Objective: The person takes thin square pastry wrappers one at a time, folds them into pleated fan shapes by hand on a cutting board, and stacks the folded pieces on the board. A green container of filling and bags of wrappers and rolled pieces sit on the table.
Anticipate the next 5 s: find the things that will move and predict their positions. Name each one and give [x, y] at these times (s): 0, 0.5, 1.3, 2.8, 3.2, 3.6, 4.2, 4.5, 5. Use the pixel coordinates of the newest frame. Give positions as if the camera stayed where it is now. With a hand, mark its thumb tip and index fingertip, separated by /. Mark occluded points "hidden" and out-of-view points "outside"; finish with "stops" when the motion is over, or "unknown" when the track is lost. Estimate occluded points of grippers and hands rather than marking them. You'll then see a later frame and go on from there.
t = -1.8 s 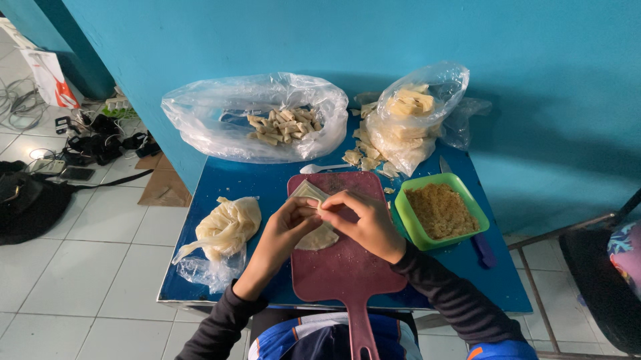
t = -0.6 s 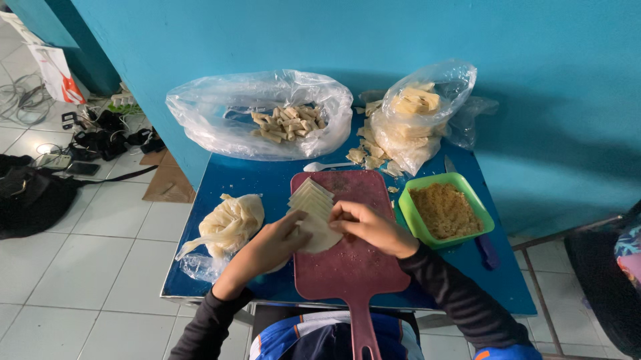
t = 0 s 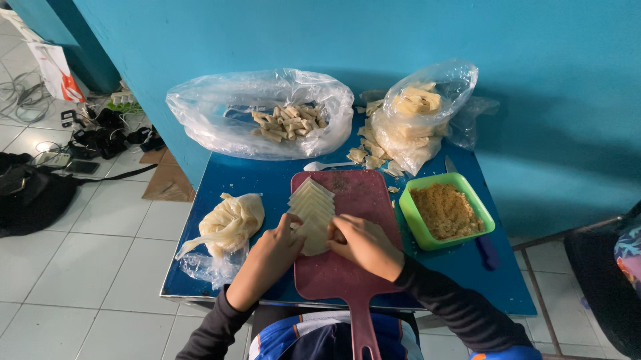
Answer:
small stack of pastry wrappers: hidden hidden hidden hidden hidden hidden hidden [426, 99] [440, 79]
left hand: [304, 238]/[298, 222] [308, 239]/[304, 224] [309, 239]/[304, 226] [303, 236]/[300, 220] [300, 243]/[294, 228] [303, 253]/[302, 238] [307, 252]/[306, 242] [307, 250]/[306, 241] [299, 248]/[302, 232]
right hand: [330, 244]/[333, 233] [334, 242]/[338, 233] [334, 242]/[340, 233] [329, 236]/[321, 216] [329, 243]/[319, 219] [332, 250]/[321, 220] [350, 226]/[343, 205] [438, 86]/[436, 84] [456, 63]/[458, 58]

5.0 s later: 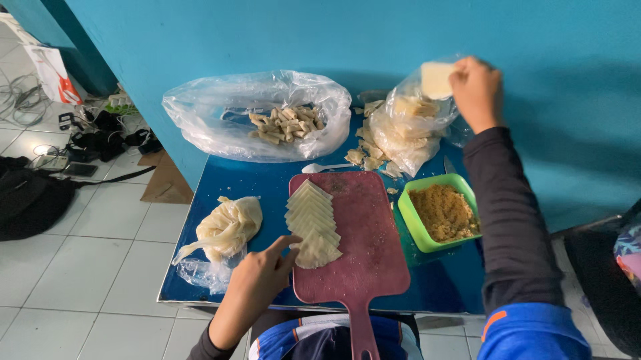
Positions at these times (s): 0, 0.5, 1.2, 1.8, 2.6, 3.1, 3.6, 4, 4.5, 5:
small stack of pastry wrappers: [438, 80] [343, 205] [340, 220] [333, 216] [296, 257] [284, 287] [285, 292] [285, 297] stops
thin pastry wrapper: hidden hidden hidden hidden [341, 228] [314, 245] [307, 251] [311, 256] stops
left hand: [295, 255]/[298, 238] [334, 236]/[355, 215] [333, 253]/[333, 220] [330, 251]/[326, 220] [279, 253]/[293, 237] [298, 244]/[303, 247] [295, 256]/[292, 235] [296, 258]/[300, 245] stops
right hand: [453, 63]/[456, 58] [355, 228]/[350, 207] [352, 244]/[347, 235] [339, 246]/[339, 234] [368, 203]/[358, 201] [331, 236]/[323, 227] [320, 255]/[321, 237] [323, 262]/[321, 243] stops

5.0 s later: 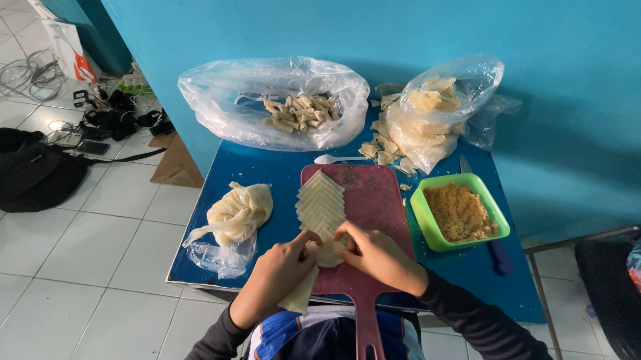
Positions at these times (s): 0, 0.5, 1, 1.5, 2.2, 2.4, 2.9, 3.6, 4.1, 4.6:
small stack of pastry wrappers: [297, 291] [297, 294] [332, 239] [340, 219] [342, 216] [342, 216] [343, 217] [338, 221] [326, 233] [310, 273]
left hand: [312, 254]/[318, 241] [314, 256]/[317, 241] [326, 239]/[324, 222] [327, 235]/[336, 223] [339, 244]/[335, 225] [337, 243]/[333, 227] [342, 245]/[334, 229] [337, 238]/[333, 219] [313, 233]/[316, 212] [325, 230]/[338, 228]
right hand: [340, 256]/[339, 238] [340, 255]/[341, 235] [338, 250]/[338, 230] [349, 242]/[345, 229] [349, 236]/[349, 231] [350, 236]/[349, 231] [351, 243]/[353, 234] [368, 225]/[363, 224] [388, 196]/[380, 196] [356, 233]/[354, 227]

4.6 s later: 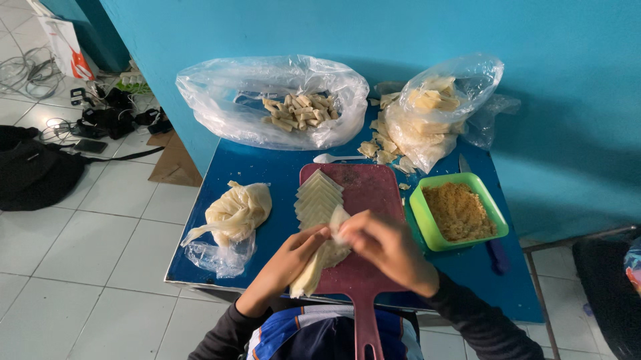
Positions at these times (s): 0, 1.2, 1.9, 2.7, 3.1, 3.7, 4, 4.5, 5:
small stack of pastry wrappers: [307, 275] [294, 302] [294, 303] [293, 304] [284, 297] [293, 296] [294, 296] [316, 254] [329, 244]
thin pastry wrapper: [338, 229] [323, 254] [323, 255] [323, 254] [325, 252] [329, 254] [329, 254] hidden hidden
left hand: [322, 232]/[335, 229] [306, 262]/[311, 244] [308, 264]/[312, 245] [308, 265]/[312, 246] [303, 254]/[300, 232] [315, 258]/[319, 237] [316, 257]/[321, 236] [317, 247]/[317, 222] [318, 244]/[331, 235]
right hand: [353, 234]/[351, 229] [335, 257]/[335, 240] [336, 257]/[337, 241] [335, 257]/[336, 240] [342, 242]/[344, 229] [345, 257]/[353, 248] [346, 260]/[354, 250] [338, 267]/[331, 244] [340, 255]/[339, 241]

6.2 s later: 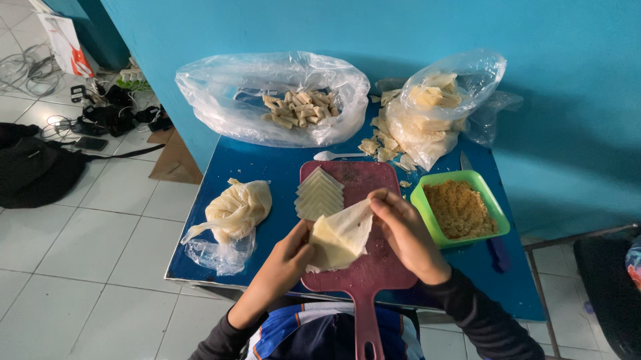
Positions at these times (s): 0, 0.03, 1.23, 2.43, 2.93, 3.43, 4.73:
small stack of pastry wrappers: [329, 245] [326, 244] [296, 299] [293, 309] [288, 309] [328, 251] [336, 235]
thin pastry wrapper: [353, 223] [351, 221] [326, 251] [327, 260] [327, 261] hidden hidden
left hand: [312, 246]/[321, 229] [309, 245]/[319, 228] [311, 257]/[314, 234] [311, 266]/[318, 252] [311, 267]/[317, 253] [328, 248]/[327, 235] [332, 257]/[335, 236]
right hand: [375, 205]/[367, 202] [379, 202]/[369, 199] [343, 252]/[341, 236] [340, 261]/[339, 247] [341, 259]/[342, 244] [343, 248]/[340, 234] [346, 254]/[350, 238]

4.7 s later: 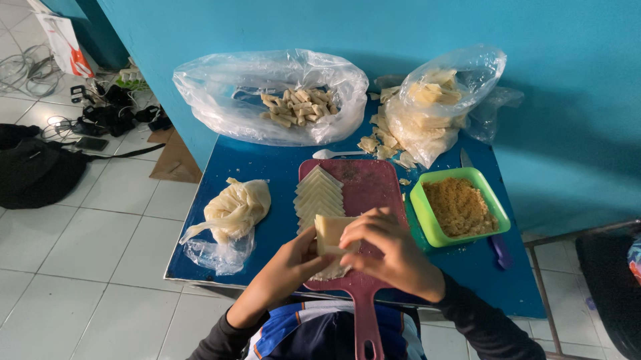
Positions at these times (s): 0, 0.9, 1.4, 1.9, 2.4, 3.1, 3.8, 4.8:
small stack of pastry wrappers: [335, 236] [317, 242] [299, 293] [290, 303] [295, 295] [283, 303] [285, 304] [368, 192]
thin pastry wrapper: hidden [362, 217] [331, 245] [328, 261] [329, 254] [325, 266] [326, 265] [334, 270]
left hand: [331, 258]/[334, 236] [297, 243]/[313, 229] [320, 249]/[331, 246] [311, 262]/[329, 241] [314, 252]/[334, 229] [308, 265]/[313, 253] [309, 266]/[315, 254] [364, 181]/[371, 183]
right hand: [344, 255]/[348, 239] [383, 209]/[381, 193] [349, 247]/[344, 235] [346, 246]/[339, 241] [345, 246]/[338, 235] [339, 269]/[331, 238] [343, 271]/[332, 244] [380, 200]/[379, 183]

